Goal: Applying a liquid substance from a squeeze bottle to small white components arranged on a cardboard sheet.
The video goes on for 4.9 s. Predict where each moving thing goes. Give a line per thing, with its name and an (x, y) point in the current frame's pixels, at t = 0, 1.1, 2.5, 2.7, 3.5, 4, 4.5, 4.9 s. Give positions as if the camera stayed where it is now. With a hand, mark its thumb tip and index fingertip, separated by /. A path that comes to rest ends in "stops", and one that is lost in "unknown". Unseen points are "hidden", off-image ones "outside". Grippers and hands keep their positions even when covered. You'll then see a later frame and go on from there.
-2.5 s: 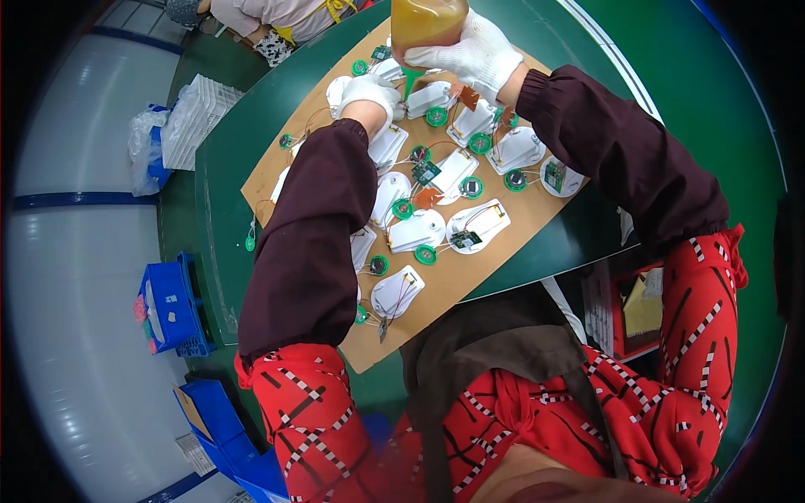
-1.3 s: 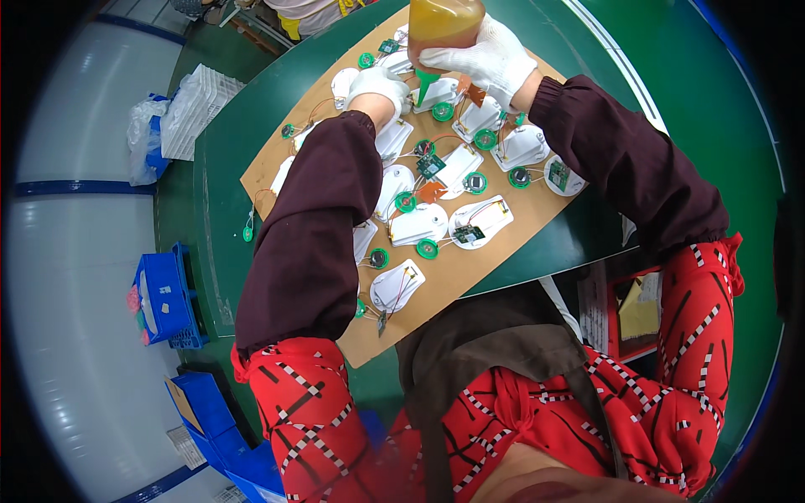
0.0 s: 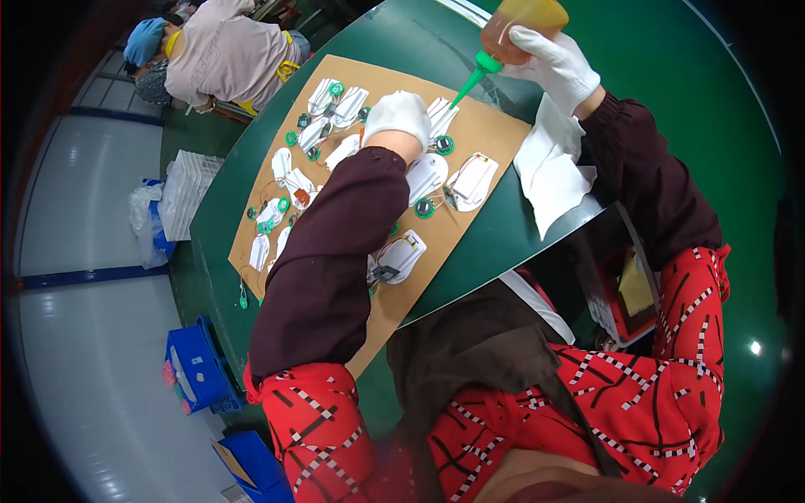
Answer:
squeeze bottle of amber glue with green nozzle: (518, 30) (533, 34) (509, 57) (501, 61) (504, 76) (512, 62) (514, 49) (557, 26)
left hand: (419, 113)/(417, 115) (417, 109)/(408, 108) (449, 118)/(423, 96) (451, 112)/(421, 95) (444, 115)/(416, 95) (440, 119)/(420, 97) (431, 120)/(417, 100) (433, 124)/(416, 96)
right hand: (522, 26)/(509, 21) (535, 34)/(517, 20) (488, 89)/(494, 44) (481, 101)/(485, 54) (496, 113)/(488, 57) (496, 103)/(495, 58) (503, 81)/(498, 45) outside

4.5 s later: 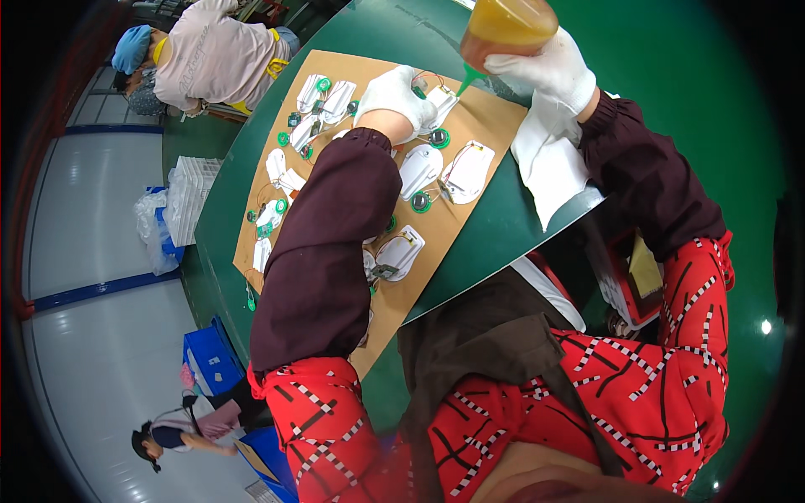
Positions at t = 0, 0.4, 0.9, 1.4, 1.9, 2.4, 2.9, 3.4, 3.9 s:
squeeze bottle of amber glue with green nozzle: (506, 30) (549, 3) outside outside outside outside outside outside (450, 8)
white plastic component with wired circuit board: (438, 106) (434, 106) (461, 101) stops
white plastic component with wired circuit board: hidden hidden (398, 95) (398, 95) (398, 95) (398, 95) (398, 95) (398, 95) (414, 83)
left hand: (428, 109)/(413, 90) (430, 113)/(412, 85) (330, 105)/(331, 97) (405, 88)/(388, 93) (362, 107)/(349, 106) (360, 96)/(353, 93) (395, 83)/(387, 86) (387, 76)/(376, 71) (400, 62)/(382, 59)
right hand: (497, 64)/(489, 27) outside outside (509, 13)/outside outside outside (572, 35)/outside (482, 8)/outside (430, 52)/(438, 5)

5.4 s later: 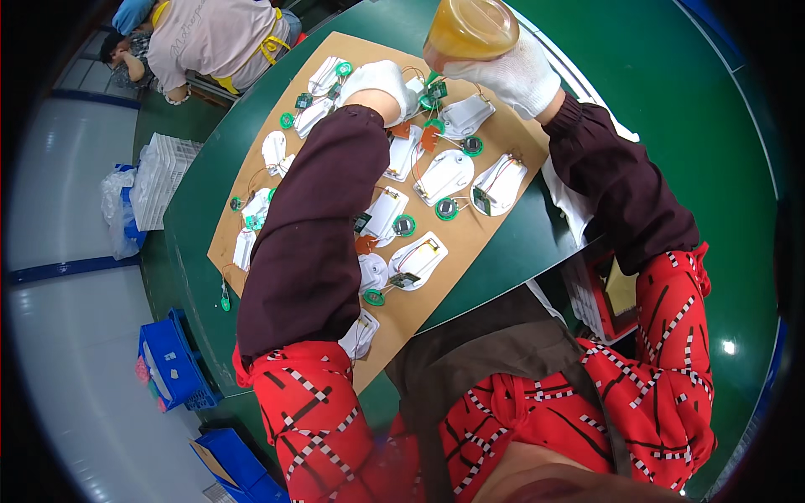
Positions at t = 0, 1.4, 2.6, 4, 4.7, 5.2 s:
squeeze bottle of amber glue with green nozzle: (468, 35) outside outside (361, 12) (366, 18) (383, 14)
right hand: (450, 72)/(456, 27) outside (371, 24)/outside (353, 49)/outside (363, 57)/(357, 4) (374, 52)/outside

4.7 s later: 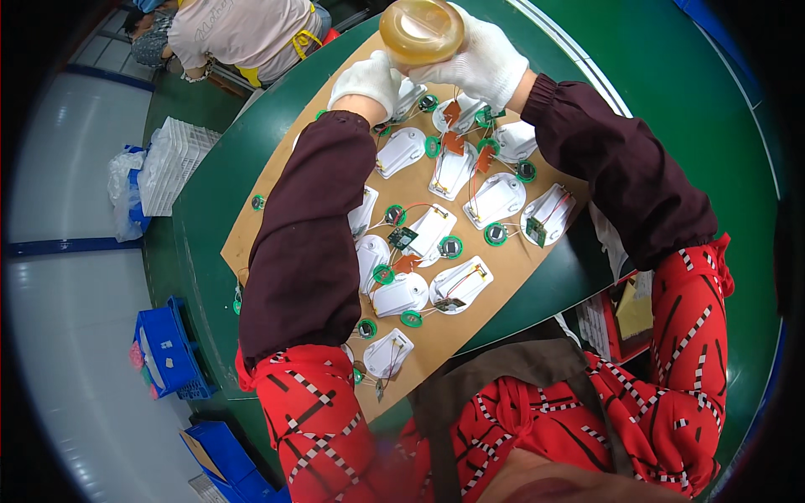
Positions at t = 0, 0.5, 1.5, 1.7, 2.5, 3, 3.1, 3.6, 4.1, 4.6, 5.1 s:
squeeze bottle of amber glue with green nozzle: (420, 34) (438, 33) (472, 10) (491, 2) outside outside outside outside outside (381, 5) (393, 3)
left hand: (397, 76)/(383, 68) (394, 71)/(381, 71) (394, 68)/(385, 68) (398, 77)/(384, 68) (369, 75)/(369, 70) (366, 67)/(358, 66) (365, 62)/(354, 62) (382, 55)/(357, 49) (394, 66)/(365, 68) (395, 64)/(368, 63) (388, 70)/(366, 68)
right hand: (414, 75)/(410, 18) (427, 71)/(428, 4) (454, 35)/outside outside outside outside (407, 6)/outside (379, 33)/outside (379, 36)/outside (382, 41)/outside (390, 41)/outside

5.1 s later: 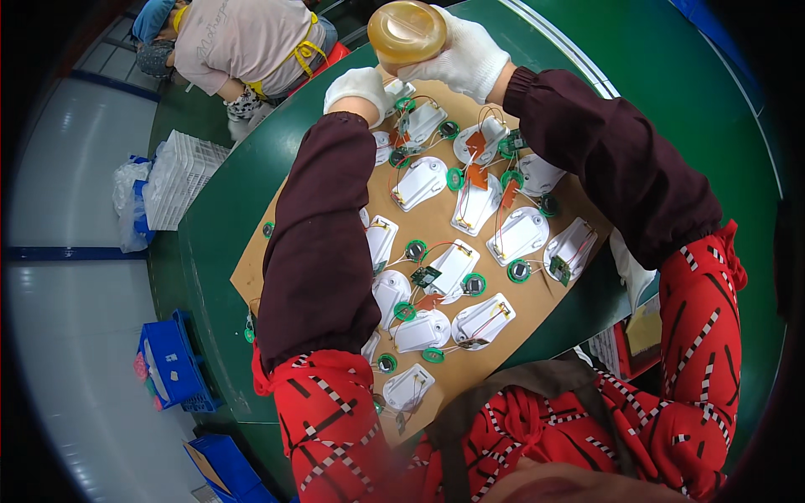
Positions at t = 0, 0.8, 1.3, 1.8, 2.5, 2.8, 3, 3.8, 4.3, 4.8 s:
squeeze bottle of amber glue with green nozzle: (405, 34) (480, 16) (470, 19) (430, 29) (509, 4) (541, 20) (511, 47) (392, 75) (384, 78) (398, 75)
white plastic component with wired circuit board: (381, 147) (381, 147) (381, 147) (381, 147) (381, 147) (381, 147) (376, 149) (387, 140) (388, 137) (394, 136)
left hand: (396, 96)/(374, 93) (388, 98)/(374, 93) (381, 100)/(372, 94) (387, 101)/(374, 93) (376, 91)/(359, 71) (350, 135)/(347, 128) (361, 150)/(359, 140) (362, 138)/(361, 142) stops
right hand: (402, 74)/(399, 21) (461, 29)/outside (451, 47)/(454, 17) (417, 59)/(417, 18) outside outside (528, 28)/(495, 2) (375, 116)/(381, 66) (372, 118)/(378, 71) (383, 115)/(383, 68)

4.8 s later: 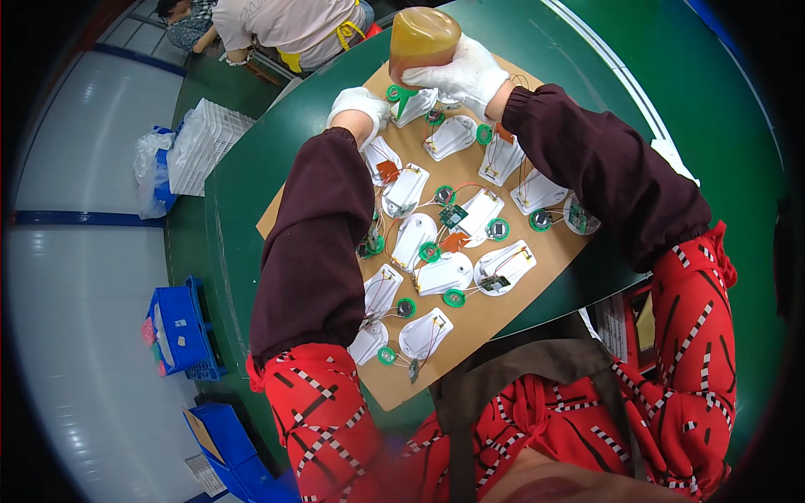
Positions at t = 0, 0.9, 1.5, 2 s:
squeeze bottle of amber glue with green nozzle: (421, 44) (421, 39) (425, 43) (455, 38)
right hand: (405, 77)/(409, 38) (403, 68)/(413, 33) (405, 78)/(414, 38) (441, 58)/(441, 46)

